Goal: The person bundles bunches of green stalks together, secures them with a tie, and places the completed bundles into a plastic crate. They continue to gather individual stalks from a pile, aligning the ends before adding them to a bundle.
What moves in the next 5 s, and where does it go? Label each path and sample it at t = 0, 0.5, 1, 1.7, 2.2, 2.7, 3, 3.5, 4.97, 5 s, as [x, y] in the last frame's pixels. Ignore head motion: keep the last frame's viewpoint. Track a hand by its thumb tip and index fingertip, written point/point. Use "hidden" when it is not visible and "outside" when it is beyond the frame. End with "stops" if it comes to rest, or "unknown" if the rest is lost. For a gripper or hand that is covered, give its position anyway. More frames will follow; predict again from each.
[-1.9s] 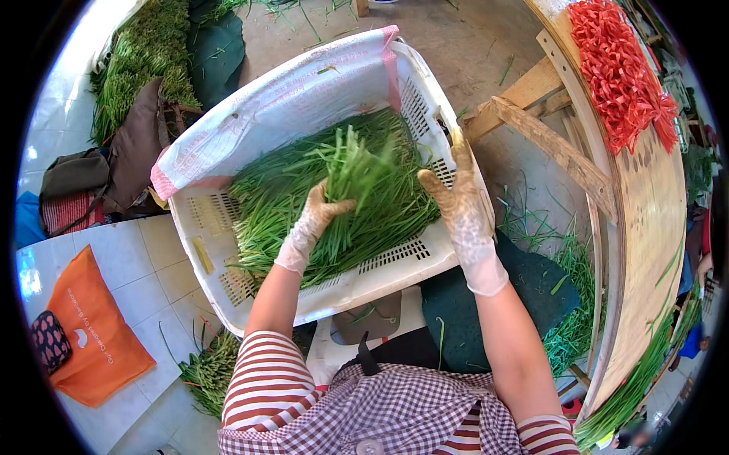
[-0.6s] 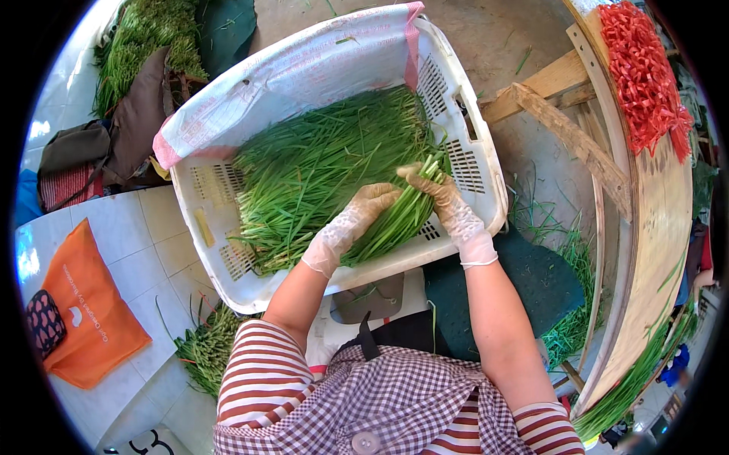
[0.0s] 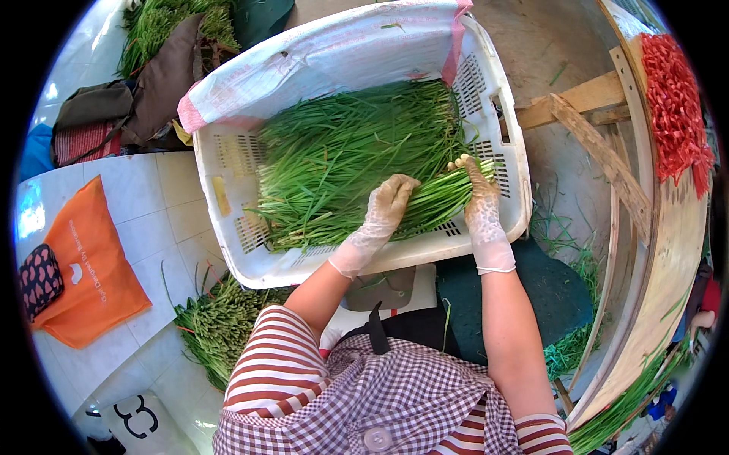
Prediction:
bunch of green chives: [435, 199] [437, 199] [435, 200] [401, 243] [444, 210] [447, 202] [449, 196] [457, 195] [456, 204] [460, 206]
left hand: [415, 186]/[416, 180] [418, 187]/[419, 180] [382, 169]/[382, 164] [432, 193]/[432, 180] [415, 176]/[408, 158] [421, 174]/[421, 165] [387, 149]/[385, 137] [400, 211]/[402, 193] [386, 181]/[381, 165] [373, 177]/[362, 159]
right hand: [465, 157]/[463, 158] [463, 160]/[462, 161] [465, 163]/[470, 162] [386, 213]/[389, 209] [471, 166]/[480, 168] [470, 160]/[478, 167] [469, 164]/[487, 144] [501, 169]/[503, 162] [475, 152]/[477, 153] [482, 154]/[484, 156]

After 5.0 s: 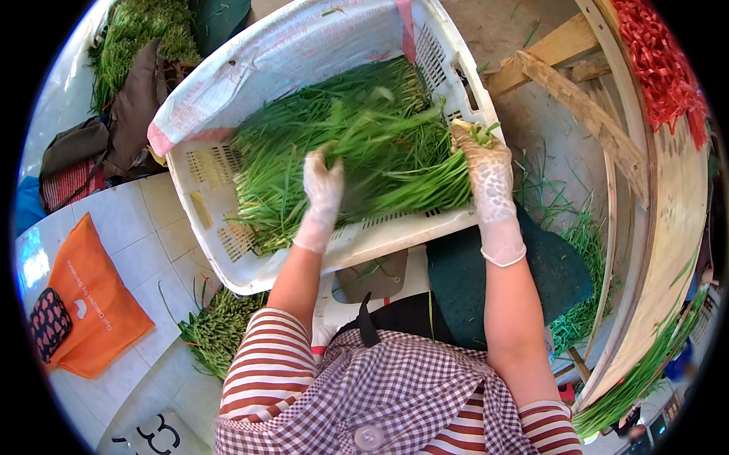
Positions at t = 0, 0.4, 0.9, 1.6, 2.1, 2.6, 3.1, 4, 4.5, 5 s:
bunch of green chives: [435, 184] [451, 191] [444, 180] [465, 198] [451, 179] [434, 184] [471, 185] [409, 202] [420, 200] [337, 231]
left hand: [347, 166]/[333, 150] [386, 127]/[382, 114] [405, 127]/[405, 120] [401, 141]/[405, 126] [421, 141]/[430, 138] [376, 159]/[371, 172] [313, 208]/[309, 203] [547, 343]/[553, 327] [284, 235]/[283, 234] [331, 241]/[324, 252]
right hand: [450, 127]/[454, 129] [464, 138]/[472, 138] [462, 130]/[469, 129] [486, 161]/[489, 153] [457, 139]/[463, 131] [472, 135]/[471, 129] [521, 131]/[523, 124] [411, 200]/[409, 185] [418, 188]/[418, 175] [333, 237]/[293, 209]

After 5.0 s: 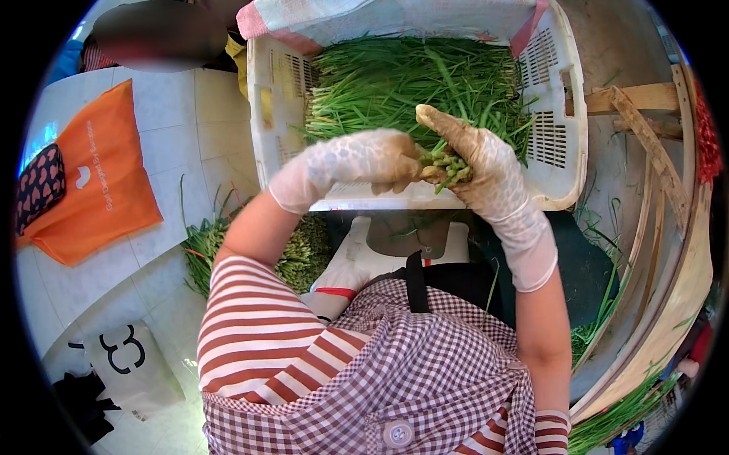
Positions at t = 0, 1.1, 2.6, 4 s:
bunch of green chives: [444, 162] [512, 162] [559, 311] hidden
left hand: [430, 172]/[411, 183] [437, 176]/[437, 190] [482, 76]/[483, 70] [593, 367]/[606, 342]
right hand: [438, 167]/[423, 119] [497, 207]/[506, 177] [582, 406]/[588, 391] unknown

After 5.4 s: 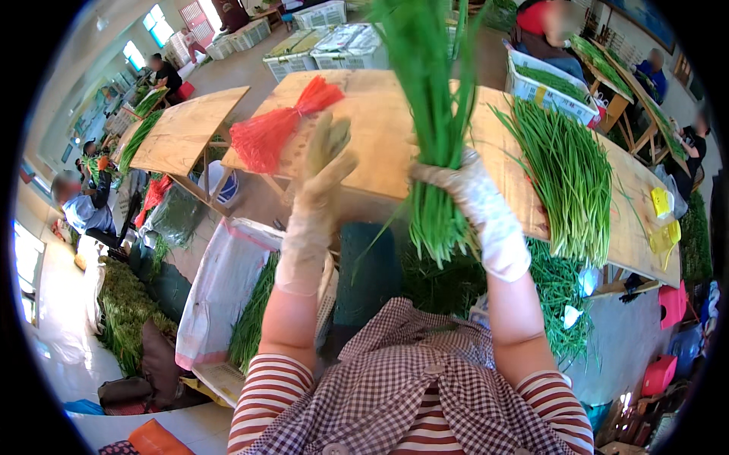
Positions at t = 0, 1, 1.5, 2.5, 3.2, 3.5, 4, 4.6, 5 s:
bunch of green chives: [435, 119] [370, 220] [386, 221] [374, 224] [381, 217] [381, 217] [382, 222] [384, 226] [377, 219]
left hand: [344, 155]/[342, 122] [309, 167]/[321, 179] [324, 171]/[339, 176] [318, 176]/[336, 177] [315, 169]/[337, 177] [317, 173]/[337, 182] [314, 175]/[326, 190] [325, 177]/[337, 190] [315, 172]/[326, 184]
right hand: [417, 166]/[416, 148] [442, 273]/[445, 259] [509, 224]/[509, 208] [521, 228]/[529, 210] [541, 242]/[544, 230] [485, 249]/[483, 234] [446, 256]/[444, 249] [457, 251]/[453, 235] [472, 261]/[464, 259]

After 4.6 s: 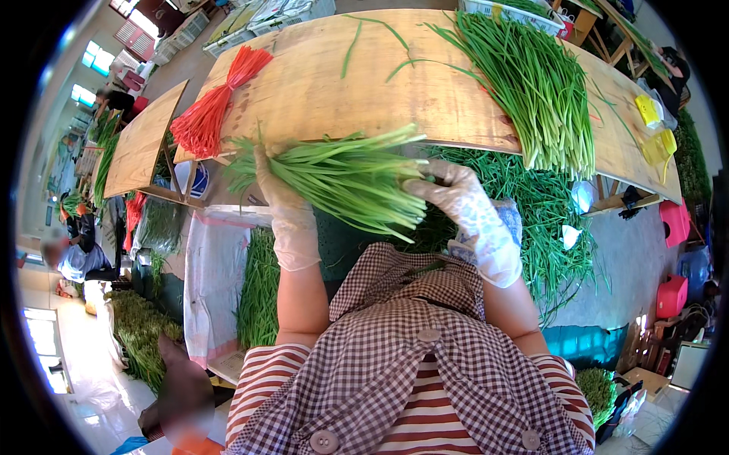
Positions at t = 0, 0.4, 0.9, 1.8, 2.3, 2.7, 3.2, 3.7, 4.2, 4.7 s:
bunch of green chives: [330, 176] [323, 171] [311, 155] [294, 157] [284, 158] [269, 145] [305, 160] [303, 176] [313, 176] [306, 179]
left hand: [258, 145]/[270, 154] [248, 143]/[259, 152] [239, 150]/[252, 154] [221, 166]/[231, 166] [202, 146]/[212, 152] [213, 158]/[220, 151] [249, 147]/[261, 143] [229, 149]/[234, 160] [235, 158]/[242, 166] [250, 164]/[263, 158]
right hand: [410, 185]/[404, 168] [432, 193]/[424, 193] [478, 197]/[464, 207] [461, 184]/[465, 162] [382, 217]/[373, 227] [447, 222]/[437, 201] [381, 176]/[368, 166] [404, 184]/[392, 167] [383, 195]/[375, 183] [379, 180]/[363, 164]

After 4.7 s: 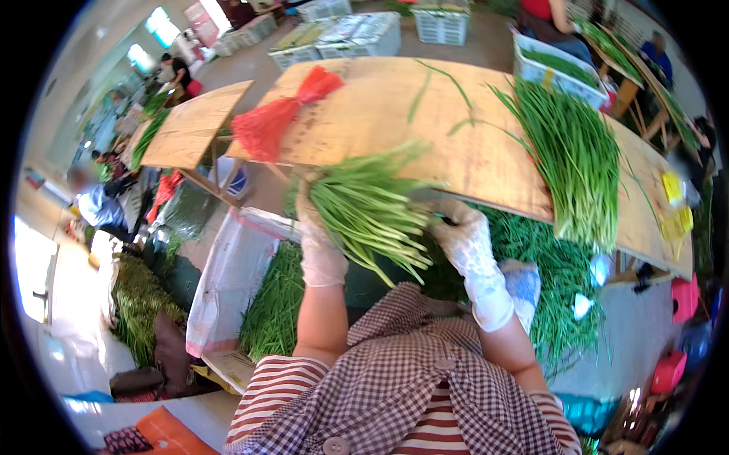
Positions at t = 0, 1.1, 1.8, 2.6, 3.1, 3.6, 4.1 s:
bunch of green chives: [362, 205] [358, 196] [361, 195] [359, 177] [379, 209] [390, 213] [366, 203]
left hand: [314, 177]/[328, 175] [301, 163]/[311, 158] [319, 168]/[338, 159] [307, 163]/[318, 155] [318, 164]/[321, 175] [328, 157]/[332, 170] [303, 155]/[323, 153]
right hand: [433, 223]/[421, 205] [495, 254]/[489, 252] [439, 212]/[434, 193] [511, 229]/[507, 225] [421, 282]/[423, 278] [465, 246]/[463, 225] [535, 274]/[525, 290]

